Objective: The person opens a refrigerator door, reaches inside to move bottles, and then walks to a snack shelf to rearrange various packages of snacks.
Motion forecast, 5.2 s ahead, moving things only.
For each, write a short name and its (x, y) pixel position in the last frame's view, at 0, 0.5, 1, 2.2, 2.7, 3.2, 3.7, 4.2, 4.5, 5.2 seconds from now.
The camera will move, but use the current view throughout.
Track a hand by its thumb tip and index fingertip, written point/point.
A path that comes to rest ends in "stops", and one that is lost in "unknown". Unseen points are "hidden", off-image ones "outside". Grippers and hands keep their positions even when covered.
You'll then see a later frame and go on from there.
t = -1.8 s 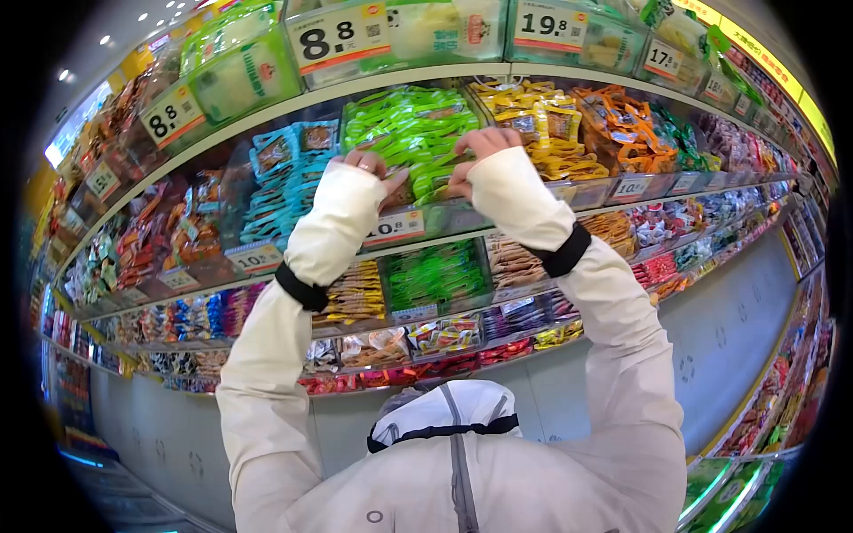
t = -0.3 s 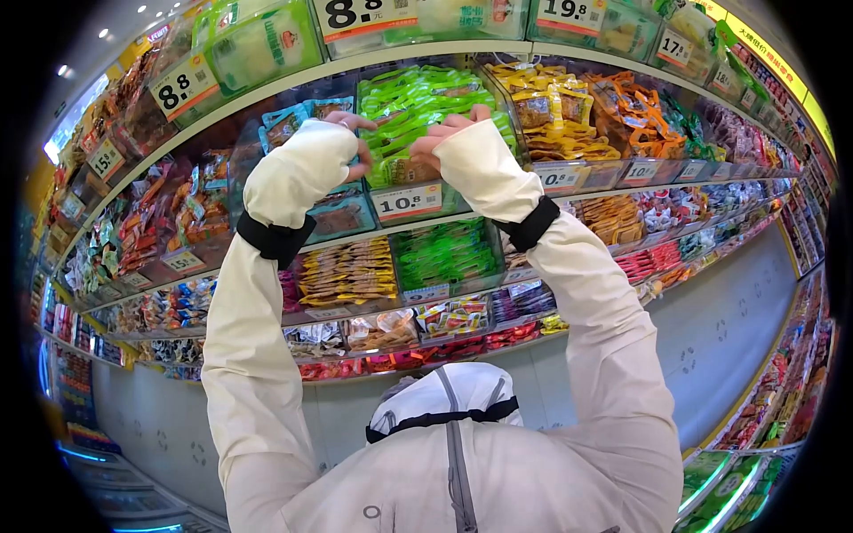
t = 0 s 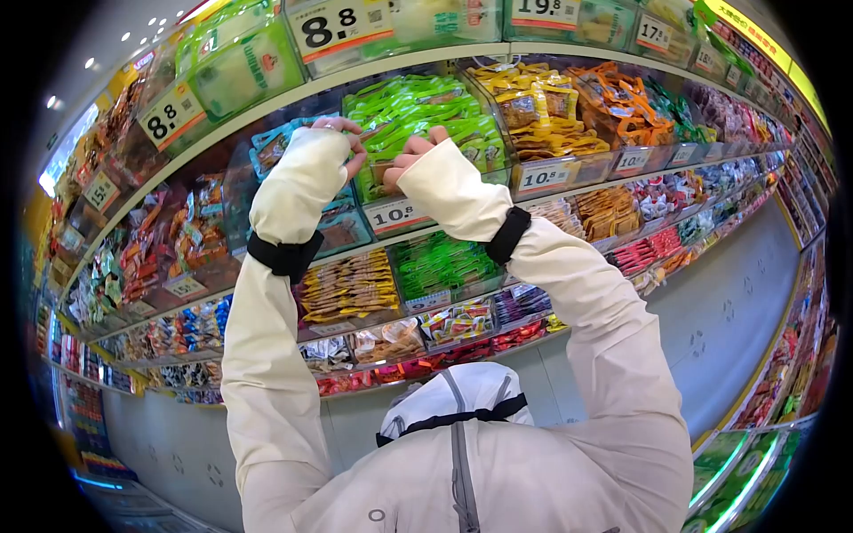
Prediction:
green snack packet: (378, 179) (399, 166) (416, 171) stops
left hand: (356, 157)/(353, 152) (376, 179)/(388, 154) (419, 196)/(416, 143) (429, 189)/(437, 148) (440, 195)/(451, 157) (440, 193)/(450, 157) (475, 184)/(475, 130) (553, 183)/(561, 147) stops
right hand: (404, 184)/(398, 181) (416, 178)/(408, 162) (453, 176)/(443, 143) (498, 147)/(478, 124) (471, 134)/(475, 122) (465, 137)/(471, 130) (525, 200)/(524, 150) (589, 173)/(593, 144) (553, 114)/(544, 93) (539, 105)/(530, 86)

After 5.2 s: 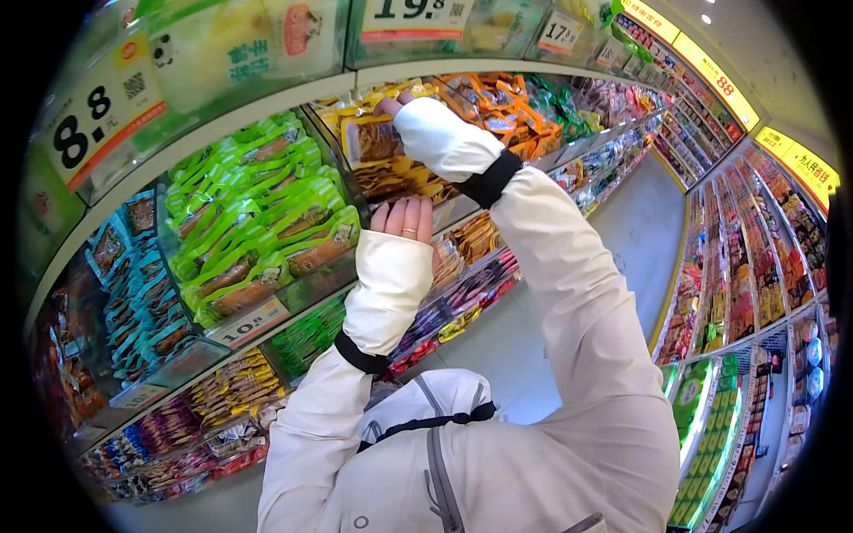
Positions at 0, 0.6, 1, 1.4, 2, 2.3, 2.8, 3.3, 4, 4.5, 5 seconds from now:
left hand: (429, 241)/(426, 195) (435, 305)/(442, 290) (479, 263)/(483, 255) (466, 252)/(467, 241) (457, 245)/(463, 234) (460, 243)/(460, 239) (475, 241)/(479, 218) (485, 259)/(477, 220) (536, 221)/(537, 212) (527, 219)/(523, 208) (531, 206)/(526, 201)
right hand: (400, 133)/(387, 110) (493, 247)/(489, 244) (520, 230)/(516, 221) (515, 228)/(512, 223) (510, 224)/(505, 213) (513, 226)/(509, 215) (508, 221)/(499, 215) (540, 210)/(535, 204) (555, 201)/(553, 195) (550, 190)/(550, 189) (554, 200)/(554, 198)

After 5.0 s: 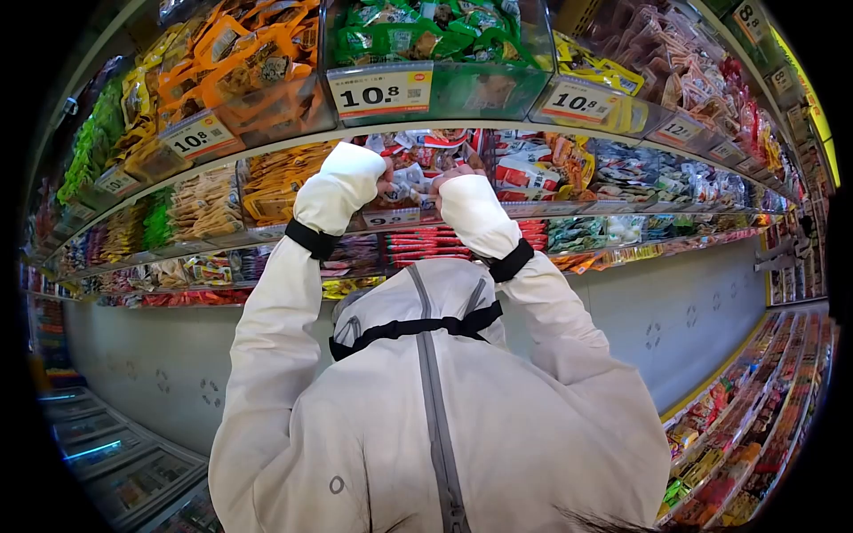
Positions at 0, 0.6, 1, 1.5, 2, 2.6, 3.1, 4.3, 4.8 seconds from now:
left hand: (389, 186)/(384, 174) (403, 183)/(397, 179) (456, 169)/(464, 155) (507, 186)/(498, 172) (508, 179)/(509, 154) (510, 178)/(514, 158) (502, 185)/(522, 168) (295, 378)/(296, 382) (284, 406)/(294, 409)
right hand: (440, 192)/(442, 189) (487, 182)/(474, 173) (536, 173)/(533, 167) (548, 157)/(546, 152) (548, 152)/(541, 146) (588, 172)/(584, 168) (591, 170)/(583, 166) (418, 274)/(422, 264) (417, 270)/(422, 250)

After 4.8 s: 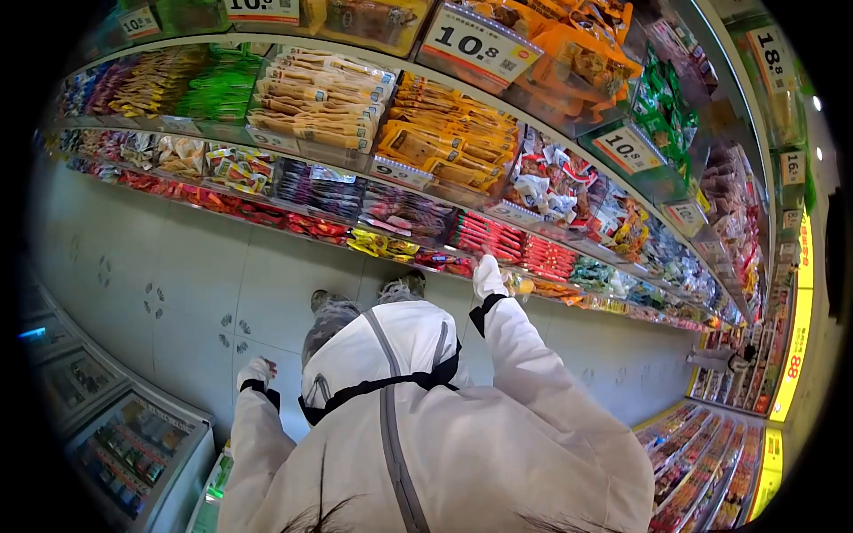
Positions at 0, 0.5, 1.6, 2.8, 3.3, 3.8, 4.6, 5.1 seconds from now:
left hand: (266, 350)/(275, 356) (259, 306)/(270, 314) (470, 258)/(483, 235) (465, 249)/(474, 224) (462, 249)/(467, 227) (464, 248)/(468, 228) (460, 248)/(466, 227) (467, 243)/(466, 230)
right hand: (470, 257)/(480, 241) (474, 282)/(487, 259) (509, 271)/(505, 254) (516, 253)/(511, 237) (508, 251)/(505, 248) (506, 251)/(507, 250) (523, 248)/(522, 244) (522, 242)/(518, 239)

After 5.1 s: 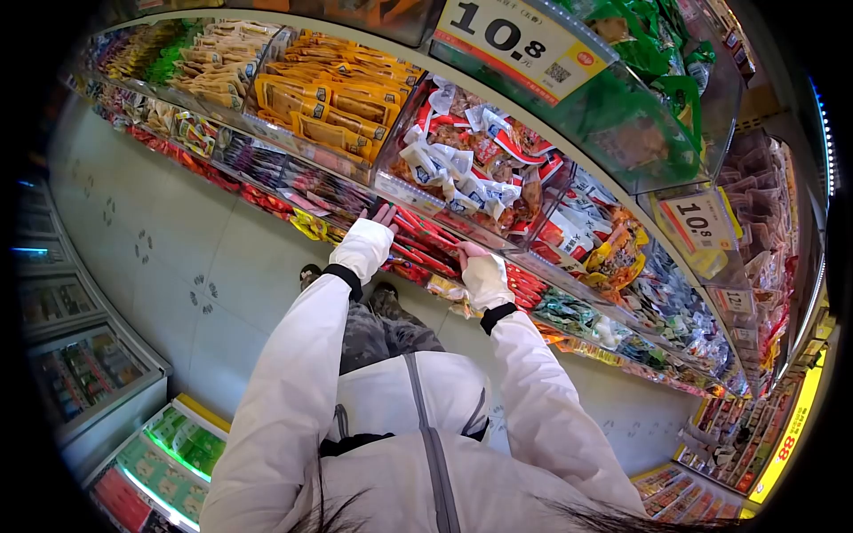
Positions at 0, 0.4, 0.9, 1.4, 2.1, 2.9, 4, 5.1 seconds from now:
left hand: (387, 237)/(392, 222) (382, 241)/(384, 234) (387, 228)/(393, 216) (379, 261)/(399, 246) (385, 251)/(398, 234) (400, 238)/(399, 241) (396, 250)/(414, 223) (408, 235)/(409, 216)
right hand: (461, 248)/(457, 244) (451, 253)/(451, 250) (445, 262)/(448, 257) (436, 268)/(446, 241) (450, 271)/(455, 266) (445, 264)/(446, 263) (432, 275)/(423, 246) unknown

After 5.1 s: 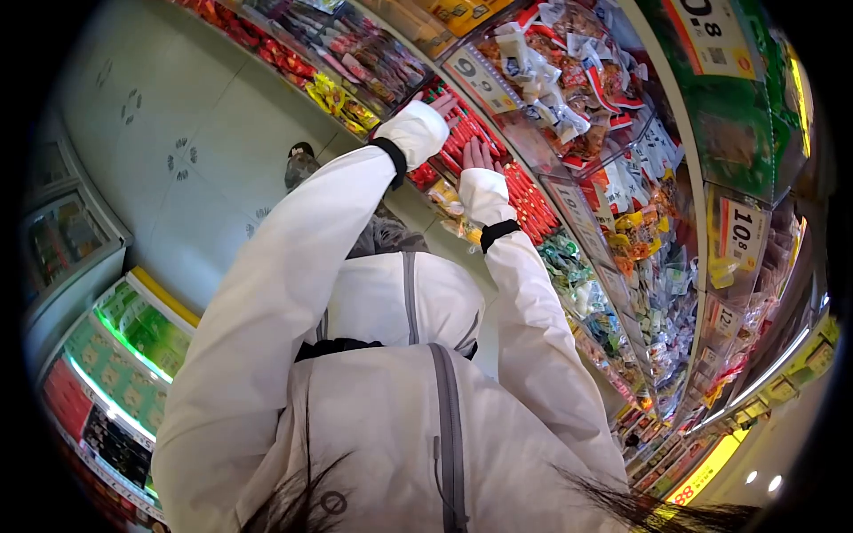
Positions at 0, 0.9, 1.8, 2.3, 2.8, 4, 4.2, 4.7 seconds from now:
dark purple snack packet: hidden hidden (370, 68) (370, 68) (366, 68) (345, 48) (348, 49) (360, 62)
left hand: (443, 130)/(448, 113) (416, 140)/(429, 118) (349, 90)/(361, 67) (325, 66)/(355, 45) (323, 65)/(363, 52) (328, 44)/(329, 37) (328, 35)/(324, 33) (331, 29)/(328, 31)

